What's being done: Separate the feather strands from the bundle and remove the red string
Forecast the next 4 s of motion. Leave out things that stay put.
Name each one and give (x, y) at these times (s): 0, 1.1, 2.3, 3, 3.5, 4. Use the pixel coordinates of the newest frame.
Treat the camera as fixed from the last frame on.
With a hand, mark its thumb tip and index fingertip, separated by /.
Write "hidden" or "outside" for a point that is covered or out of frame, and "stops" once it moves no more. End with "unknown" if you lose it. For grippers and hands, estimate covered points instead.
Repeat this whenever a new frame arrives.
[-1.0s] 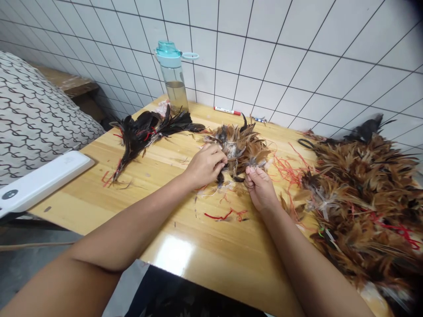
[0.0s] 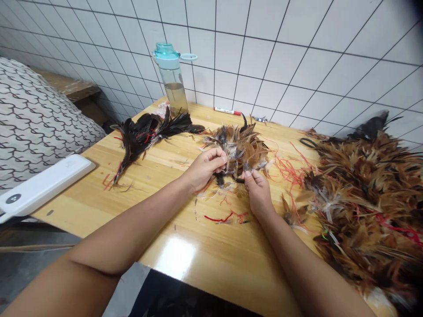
small bunch of brown feathers: (252, 158) (245, 159) (258, 156) (257, 155) (262, 156) (258, 157)
left hand: (230, 160)/(225, 162) (240, 173)/(233, 164) (224, 160)/(230, 155) (239, 158)/(238, 156) (233, 168)/(236, 168) (234, 170)/(234, 173)
right hand: (244, 171)/(243, 179) (237, 174)/(235, 181) (248, 168)/(245, 173) (249, 168)/(246, 174) (253, 168)/(248, 174) (249, 170)/(247, 178)

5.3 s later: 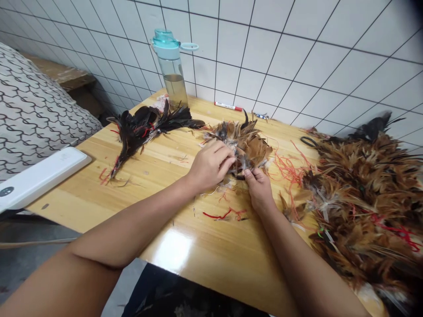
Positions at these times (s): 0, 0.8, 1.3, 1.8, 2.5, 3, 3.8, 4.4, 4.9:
small bunch of brown feathers: (254, 154) (245, 156) (246, 155) (257, 153) (257, 152) (251, 155) hidden hidden (254, 154)
left hand: (234, 159)/(235, 161) (238, 170)/(238, 169) (241, 172)/(238, 172) (223, 152)/(229, 150) (222, 148)/(227, 148) (239, 164)/(235, 162) (219, 149)/(222, 145) (221, 156)/(217, 158) (237, 159)/(230, 161)
right hand: (244, 170)/(242, 174) (235, 175)/(238, 184) (236, 175)/(233, 182) (249, 166)/(247, 176) (250, 166)/(247, 176) (242, 171)/(239, 179) unknown

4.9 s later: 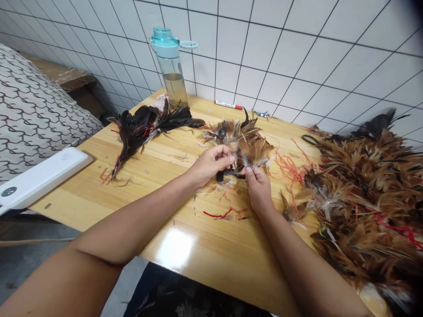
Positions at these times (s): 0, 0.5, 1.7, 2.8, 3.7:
small bunch of brown feathers: (254, 152) (248, 154) (240, 152) (248, 153) (252, 153)
left hand: (237, 158)/(229, 160) (238, 167)/(238, 164) (243, 167)/(236, 167) (225, 152)/(227, 150) (235, 163)/(236, 165)
right hand: (246, 168)/(242, 174) (238, 172)/(237, 180) (235, 173)/(231, 178) (242, 170)/(241, 180) (246, 169)/(242, 177)

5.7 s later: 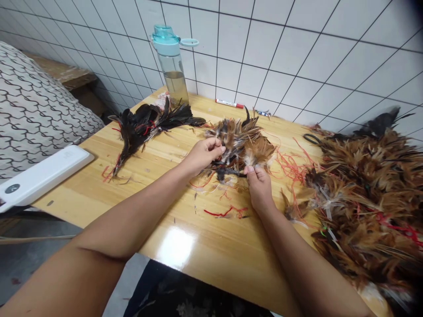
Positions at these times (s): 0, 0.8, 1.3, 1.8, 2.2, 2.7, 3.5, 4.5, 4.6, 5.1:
small bunch of brown feathers: (258, 152) hidden hidden (259, 153) (253, 155) (249, 155) (249, 156) (248, 154) (247, 153) (250, 151)
left hand: (227, 149)/(219, 152) (226, 151)/(225, 154) (237, 173)/(233, 169) (240, 165)/(234, 168) (240, 169)/(238, 173) (240, 170)/(238, 167) (241, 171)/(231, 177) (245, 171)/(241, 170) (245, 170)/(241, 169) (244, 168)/(240, 173)

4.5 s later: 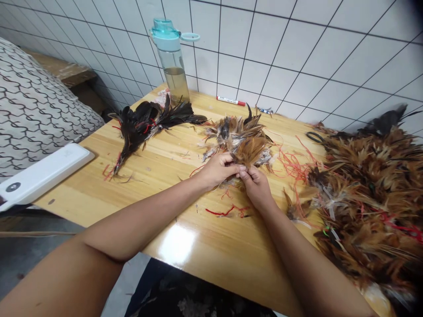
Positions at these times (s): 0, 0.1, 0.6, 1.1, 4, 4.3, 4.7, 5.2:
left hand: (247, 170)/(243, 169) (247, 169)/(243, 168) (247, 167)/(242, 172) (247, 166)/(242, 173) (211, 141)/(213, 143) (228, 144)/(224, 143) (243, 161)/(238, 157) (240, 162)/(239, 160)

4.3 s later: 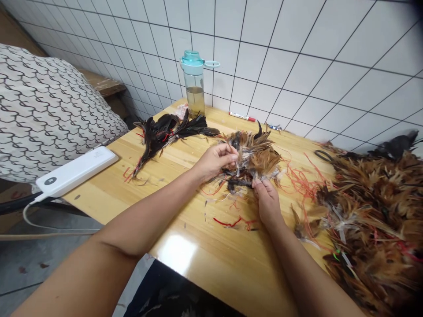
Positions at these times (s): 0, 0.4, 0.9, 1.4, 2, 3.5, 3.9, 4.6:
left hand: (240, 157)/(236, 156) (253, 174)/(247, 170) (249, 176)/(248, 173) (223, 154)/(226, 151) (211, 153)/(212, 155) (251, 177)/(245, 170) (228, 155)/(228, 153) (217, 167)/(215, 169)

